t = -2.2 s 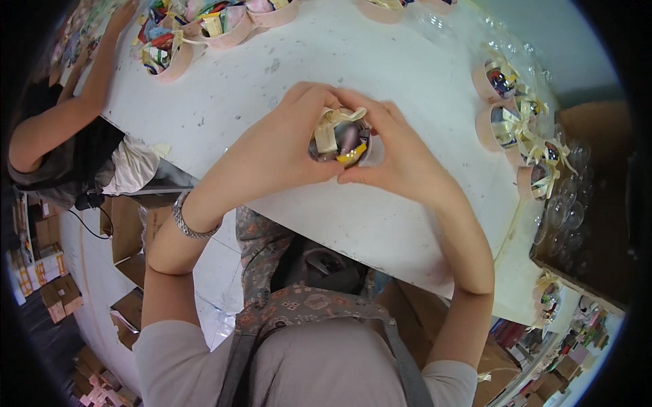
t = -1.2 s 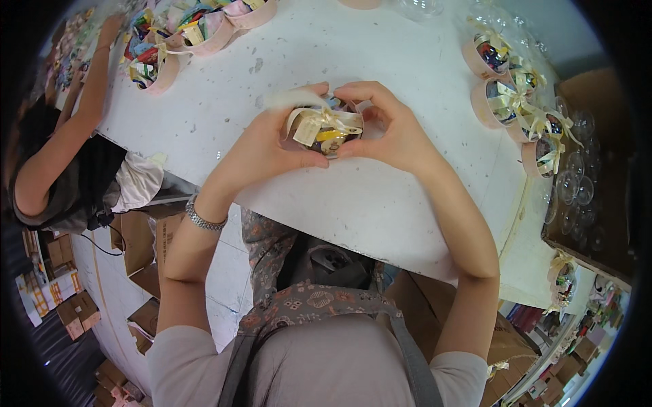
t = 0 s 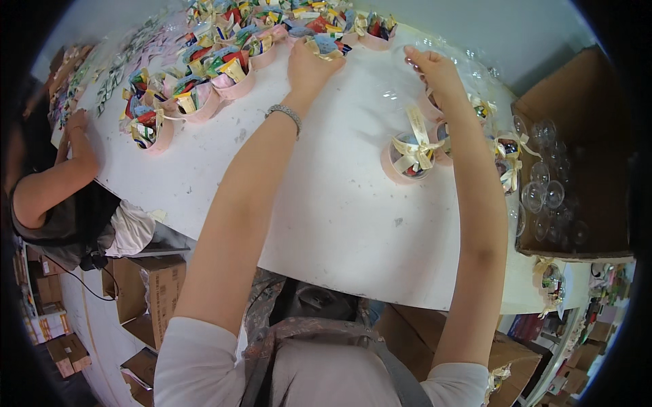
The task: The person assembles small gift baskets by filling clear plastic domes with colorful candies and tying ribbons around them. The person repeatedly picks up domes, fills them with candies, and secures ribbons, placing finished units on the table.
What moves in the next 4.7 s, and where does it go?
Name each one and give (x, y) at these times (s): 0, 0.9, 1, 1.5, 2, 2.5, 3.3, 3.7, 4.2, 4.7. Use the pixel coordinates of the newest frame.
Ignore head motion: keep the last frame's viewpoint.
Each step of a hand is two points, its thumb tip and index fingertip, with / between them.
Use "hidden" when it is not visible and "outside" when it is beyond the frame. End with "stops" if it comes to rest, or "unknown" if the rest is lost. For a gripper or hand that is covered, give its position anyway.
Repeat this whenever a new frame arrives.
pink gift basket with cream bow: (324, 49) (284, 202) (285, 202) (285, 205) (290, 207) (294, 206) (290, 207) (288, 208) (272, 200) (279, 196)
clear plastic dome: (413, 59) (319, 215) (308, 204) (295, 202) (293, 205) (294, 205) (291, 206) (290, 207) (275, 198) (281, 195)
left hand: (343, 62)/(310, 42) (297, 225)/(292, 177) (298, 225)/(294, 177) (285, 223)/(288, 179) (270, 212)/(266, 198) (273, 213)/(269, 208) (261, 210)/(257, 202) (268, 209)/(261, 193) (291, 217)/(272, 156) (273, 216)/(276, 162)
right hand: (404, 55)/(412, 65) (311, 238)/(318, 189) (301, 237)/(303, 192) (293, 238)/(285, 191) (290, 236)/(283, 192) (287, 230)/(279, 195) (287, 229)/(276, 199) (289, 227)/(276, 198) (293, 229)/(285, 175) (294, 220)/(295, 168)

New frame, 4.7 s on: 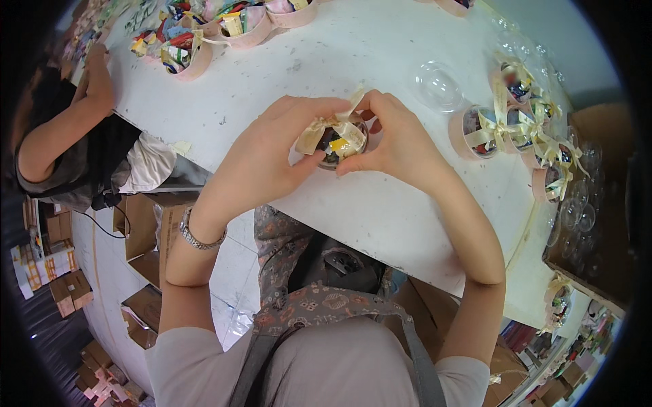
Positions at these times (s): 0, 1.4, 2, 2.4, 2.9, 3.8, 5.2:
pink gift basket with cream bow: (339, 140) (356, 151) (400, 123) (467, 86) stops
pink gift basket with cream bow: (292, 9) (292, 9) (292, 9) (288, 1) (367, 87) (382, 119) (385, 141)
clear plastic dome: (340, 139) (356, 149) (402, 121) (472, 82) stops
clear plastic dome: (438, 85) (438, 85) (451, 74) (419, 164) (440, 148) (404, 120) (388, 140)
left hand: (322, 163)/(339, 100) (352, 185)/(343, 105) (392, 150)/(387, 85) (297, 28)/(287, 12) (377, 145)/(349, 64) (387, 159)/(389, 85) (344, 119)/(341, 119)
right hand: (343, 172)/(355, 111) (359, 179)/(358, 113) (446, 96)/(446, 79) (422, 164)/(433, 106) (420, 158)/(449, 124) (385, 156)/(415, 101) (373, 166)/(384, 114)

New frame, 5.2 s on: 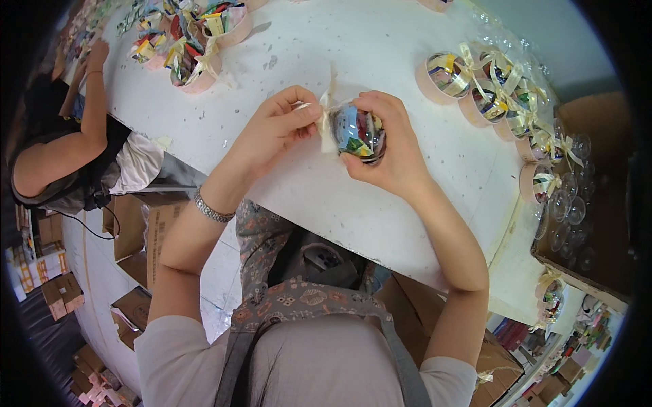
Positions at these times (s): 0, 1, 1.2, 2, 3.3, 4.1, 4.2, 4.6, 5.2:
pink gift basket with cream bow: (359, 132) (341, 124) (337, 122) (346, 126) (328, 134) (429, 120) (459, 119) (482, 157) (482, 157)
pink gift basket with cream bow: (194, 67) (194, 67) (194, 67) (194, 67) (194, 67) (194, 67) (194, 67) (200, 59) (269, 59)
clear plastic dome: (361, 130) (343, 122) (340, 119) (346, 123) (324, 131) (432, 118) (463, 118) (488, 155) (488, 155)
clear plastic dome: hidden hidden hidden hidden hidden hidden hidden (466, 15) (368, 107)
left hand: (318, 112)/(316, 112) (326, 151)/(348, 94) (332, 153)/(341, 87) (327, 152)/(340, 110) (340, 170)/(330, 88) (413, 155)/(418, 98) (432, 157)/(439, 106) (224, 62)/(186, 30) (282, 86)/(253, 32)
right hand: (348, 158)/(357, 105) (350, 160)/(351, 99) (342, 161)/(355, 101) (340, 162)/(360, 118) (325, 172)/(328, 105) (489, 34)/(494, 33) (478, 35)/(484, 36) (457, 24)/(459, 19) (372, 126)/(375, 86)

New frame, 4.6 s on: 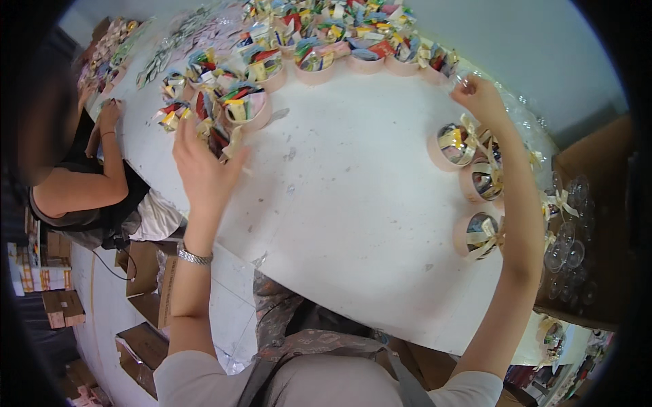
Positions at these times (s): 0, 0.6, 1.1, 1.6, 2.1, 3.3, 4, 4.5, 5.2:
pink gift basket with cream bow: (220, 139) (284, 144) (354, 237) (354, 242) (353, 246) (340, 255) (335, 242) (339, 245) (339, 252)
clear plastic dome: (464, 83) (372, 200) (360, 247) (351, 248) (354, 252) (344, 260) (339, 245) (340, 247) (338, 252)
left hand: (243, 148)/(207, 116) (298, 176)/(269, 119) (346, 267)/(335, 212) (322, 232)/(328, 204) (327, 230)/(335, 220) (322, 237)/(325, 210) (331, 267)/(330, 208) (332, 292)/(332, 196) (337, 271)/(337, 204)
right hand: (455, 96)/(456, 88) (377, 212)/(380, 177) (349, 269)/(366, 225) (348, 267)/(350, 237) (348, 268)/(349, 242) (346, 282)/(340, 239) (337, 268)/(349, 221) (336, 272)/(339, 220) (333, 282)/(341, 225)

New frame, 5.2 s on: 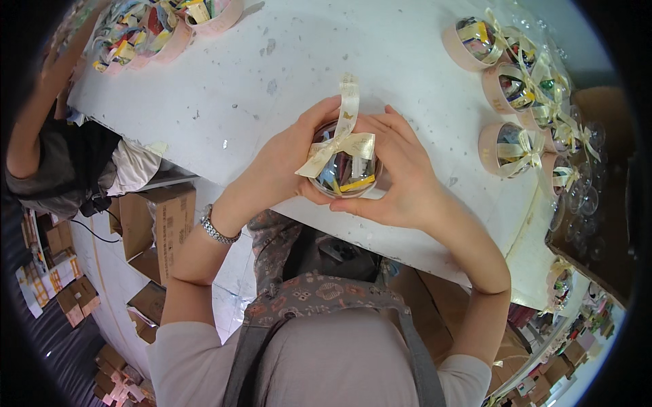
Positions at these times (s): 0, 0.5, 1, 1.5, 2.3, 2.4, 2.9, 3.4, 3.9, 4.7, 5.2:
pink gift basket with cream bow: (344, 161) (346, 160) (342, 156) (460, 98) (478, 102) stops
pink gift basket with cream bow: (213, 11) (213, 11) (213, 11) (213, 11) (219, 6) outside (216, 9) (217, 9) (233, 20) (359, 143) (359, 145)
clear plastic dome: (344, 160) (346, 160) (343, 155) (465, 98) (485, 100) stops
clear plastic dome: hidden hidden hidden hidden (385, 96) (388, 99) (385, 99) (385, 99) (385, 99) (382, 128) (382, 132)
small dark blue packet: hidden hidden hidden hidden (451, 1) (451, 1) outside outside outside hidden hidden
left hand: (342, 188)/(337, 100) (345, 200)/(345, 105) (346, 193)/(343, 105) (445, 139)/(447, 68) (241, 26)/(242, 3) (234, 5)/outside outside (218, 31)/outside (244, 43)/(242, 3) (356, 185)/(351, 99) (339, 189)/(356, 107)
right hand: (339, 202)/(346, 124) (346, 198)/(353, 111) (356, 183)/(371, 115) outside (414, 103)/(411, 81) (412, 107)/(413, 85) (424, 22)/(422, 22) outside outside (364, 166)/(388, 95) (371, 172)/(392, 95)

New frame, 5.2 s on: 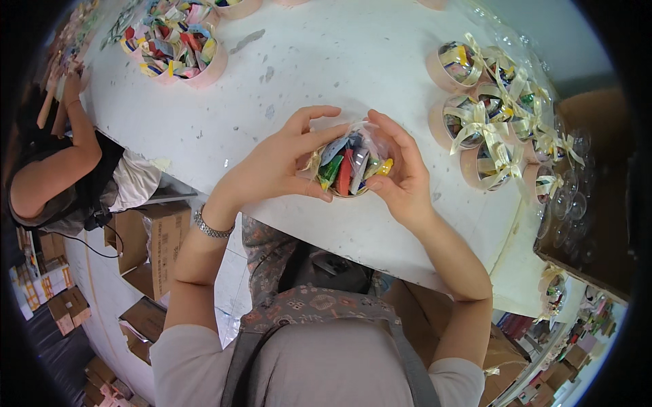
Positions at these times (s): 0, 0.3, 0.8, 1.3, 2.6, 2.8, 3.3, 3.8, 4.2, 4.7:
pink gift basket with cream bow: (348, 165) (348, 169) (346, 170) (346, 169) (334, 174) (326, 182) (317, 148) (306, 152) (319, 154) (331, 169)
clear plastic dome: (369, 153) (352, 167) (350, 168) (348, 166) (335, 171) (328, 177) (317, 144) (305, 150) (319, 153) (330, 168)
left hand: (331, 205)/(346, 130) (331, 183)/(345, 143) (300, 144)/(308, 137) (295, 134)/(298, 132) (297, 193)/(304, 165) (299, 191)/(297, 150) (307, 174)/(310, 100) (305, 191)/(311, 101) (320, 199)/(315, 110) (330, 211)/(327, 123)
right hand: (359, 188)/(378, 119) (337, 211)/(345, 159) (337, 206)/(341, 167) (338, 201)/(336, 166) (328, 202)/(322, 145) (321, 204)/(316, 147) (330, 180)/(323, 120) (323, 184)/(336, 131) (325, 193)/(315, 122) (337, 201)/(330, 139)

